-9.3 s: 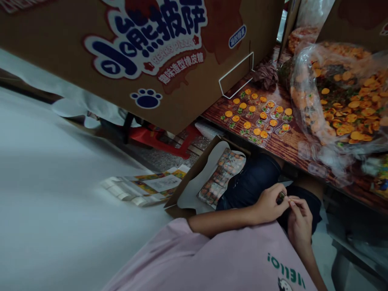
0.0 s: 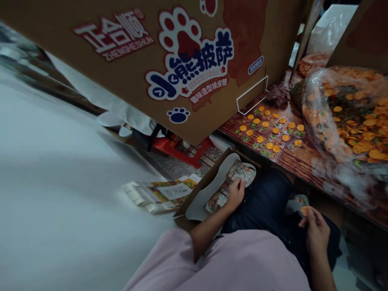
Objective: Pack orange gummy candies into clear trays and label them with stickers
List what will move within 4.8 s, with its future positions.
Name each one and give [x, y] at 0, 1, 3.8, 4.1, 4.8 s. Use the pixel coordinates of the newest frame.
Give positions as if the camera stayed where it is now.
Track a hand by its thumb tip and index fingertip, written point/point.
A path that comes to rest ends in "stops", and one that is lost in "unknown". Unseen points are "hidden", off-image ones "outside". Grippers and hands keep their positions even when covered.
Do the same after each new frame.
clear tray with orange gummy: [302, 207] [297, 229] [331, 225] [316, 218] [301, 178]
right hand: [307, 209]/[306, 207] [306, 223]/[301, 225] [334, 230]/[337, 229] [323, 226]/[320, 221] [308, 185]/[313, 179]

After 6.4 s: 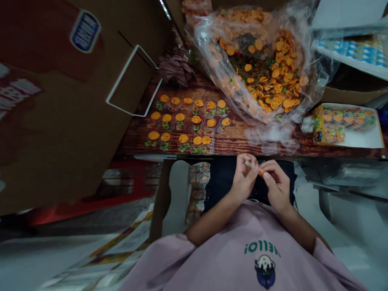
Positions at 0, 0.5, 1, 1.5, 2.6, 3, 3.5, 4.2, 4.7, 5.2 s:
clear tray with orange gummy: [255, 168] [253, 178] [239, 182] [247, 175] [241, 147] stops
clear tray with orange gummy: [210, 126] [210, 126] [210, 126] [210, 126] [210, 126] [210, 126] [212, 122] [247, 142] [257, 146] [259, 149]
clear plastic tray lid: hidden hidden hidden hidden hidden [270, 147] [281, 152] [287, 140] [281, 140] [269, 142]
left hand: [258, 166]/[249, 164] [262, 180]/[248, 166] [226, 166]/[236, 169] [245, 174]/[246, 167] [240, 156]/[248, 146] [231, 136]/[221, 126] [226, 128]/[218, 115] [248, 143]/[244, 137] [257, 149]/[254, 139] [259, 156]/[258, 142]
right hand: [264, 172]/[260, 175] [263, 186]/[263, 184] [251, 195]/[246, 188] [261, 176]/[256, 171] [263, 154]/[274, 149] [268, 154]/[268, 153] [280, 159]/[278, 158] [289, 136]/[284, 139] [287, 132]/[280, 140] [277, 134]/[271, 141]

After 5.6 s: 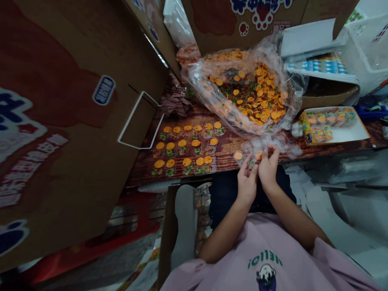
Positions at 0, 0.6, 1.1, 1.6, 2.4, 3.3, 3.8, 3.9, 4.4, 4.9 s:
clear tray with orange gummy: [256, 158] [255, 166] [249, 171] [246, 172] [226, 179] [233, 150] [210, 150] stops
clear tray with orange gummy: [208, 164] [208, 164] [208, 164] [208, 164] [208, 164] [208, 164] [208, 164] [208, 164] [212, 160] [217, 160]
clear plastic tray lid: [258, 156] [255, 166] [250, 171] [246, 173] [228, 179] [234, 150] [210, 150] stops
clear plastic tray lid: hidden hidden hidden hidden hidden hidden [279, 152] [279, 152] [274, 155] [265, 157]
left hand: [259, 164]/[253, 153] [253, 165]/[250, 165] [242, 169]/[246, 172] [242, 171]/[245, 177] [244, 185]/[247, 184] [238, 149]/[236, 148] [221, 167]/[214, 164] [220, 167]/[212, 163] [219, 168]/[218, 162] [222, 162]/[219, 154]
right hand: [266, 150]/[267, 148] [264, 161]/[262, 159] [257, 173]/[255, 173] [254, 171]/[252, 175] [258, 181]/[253, 177] [288, 153]/[297, 147] [291, 151]/[292, 151] [291, 151]/[291, 151] [282, 158]/[282, 157] [265, 164]/[264, 164]

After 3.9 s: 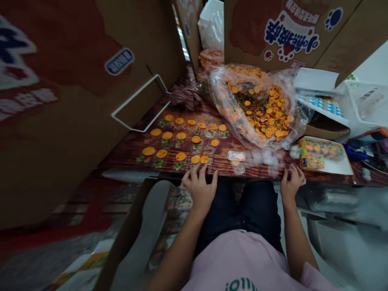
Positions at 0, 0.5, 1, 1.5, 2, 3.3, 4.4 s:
clear tray with orange gummy: [204, 162] [210, 163] [215, 163] [220, 166] [218, 167] [216, 167] [225, 167]
clear plastic tray lid: [274, 170] [271, 172] [264, 171] [243, 160] [219, 165] [217, 167] [225, 167]
left hand: [215, 172]/[208, 166] [215, 172]/[215, 166] [219, 167]/[217, 158] [220, 171]/[219, 158] [216, 173]/[211, 162] [215, 175]/[218, 171] [231, 177]/[226, 162]
right hand: [287, 171]/[286, 171] [279, 176]/[279, 175] [263, 178]/[262, 178] [242, 165]/[237, 158] [227, 160]/[217, 158] [224, 166]/[218, 161] [240, 179]/[237, 171]

